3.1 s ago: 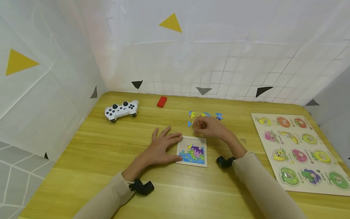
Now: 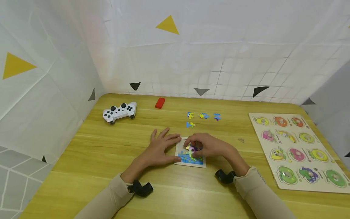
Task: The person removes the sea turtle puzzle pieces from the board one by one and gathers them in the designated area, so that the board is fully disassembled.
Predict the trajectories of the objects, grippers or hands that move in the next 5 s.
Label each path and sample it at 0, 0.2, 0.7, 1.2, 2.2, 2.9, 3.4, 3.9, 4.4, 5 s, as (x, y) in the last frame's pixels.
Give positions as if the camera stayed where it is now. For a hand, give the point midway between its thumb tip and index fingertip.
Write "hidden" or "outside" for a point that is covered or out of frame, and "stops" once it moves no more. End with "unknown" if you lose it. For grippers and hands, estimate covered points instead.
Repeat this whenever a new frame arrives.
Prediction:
green, yellow and purple jigsaw piece: (190, 150) (190, 150) (192, 144) (199, 136) (205, 130) (203, 127) stops
right hand: (192, 152) (192, 151) (196, 144) (202, 137) (208, 130) (207, 126) (207, 126) (207, 126) (207, 130) (201, 149)

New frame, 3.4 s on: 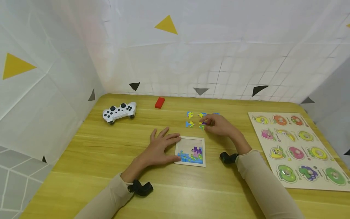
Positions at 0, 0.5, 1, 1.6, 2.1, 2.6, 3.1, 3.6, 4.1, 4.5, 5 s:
purple and pink jigsaw piece: (198, 150) (198, 150) (198, 150) (198, 150) (198, 150) (197, 150) (197, 150) (197, 150) (200, 143) (211, 133) (217, 130)
right hand: (207, 125) (206, 125) (207, 129) (200, 148) (199, 152) (200, 153) (200, 153) (200, 152) (203, 145) (214, 135) (220, 131)

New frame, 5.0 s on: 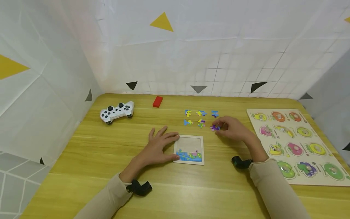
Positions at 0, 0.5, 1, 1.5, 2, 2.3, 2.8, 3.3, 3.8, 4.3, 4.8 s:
right hand: (219, 129) (218, 126) (218, 124) (218, 123) (218, 122) (210, 129) (191, 152) (187, 159) (188, 160) (188, 160) (185, 159)

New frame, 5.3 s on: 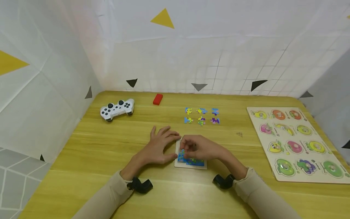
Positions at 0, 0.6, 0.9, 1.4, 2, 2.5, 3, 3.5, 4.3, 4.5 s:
blue corner jigsaw piece: (182, 155) (187, 140) (189, 133) stops
right hand: (186, 154) (191, 137) (192, 130) (191, 134) (190, 132) (191, 131) (190, 131) (193, 132) (194, 157) (194, 160)

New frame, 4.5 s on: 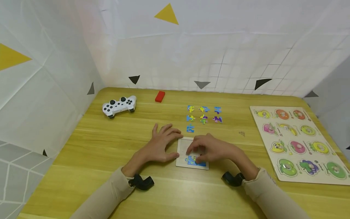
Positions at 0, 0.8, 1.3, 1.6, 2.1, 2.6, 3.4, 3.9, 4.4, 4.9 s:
blue and green jigsaw piece: (192, 161) (192, 161) (193, 160) (192, 161) (191, 160) (195, 147) (204, 132) stops
right hand: (195, 159) (197, 159) (197, 159) (196, 160) (194, 159) (199, 146) (210, 130) stops

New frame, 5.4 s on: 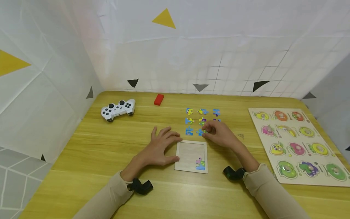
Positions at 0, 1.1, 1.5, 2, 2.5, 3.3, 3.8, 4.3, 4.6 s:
pink, green and blue corner jigsaw piece: (200, 164) (200, 164) (200, 164) (200, 164) (200, 164) (200, 165) (199, 164) (198, 161) (199, 155)
right hand: (207, 133) (200, 146) (201, 163) (203, 167) (204, 168) (204, 169) (202, 166) (200, 163) (202, 156)

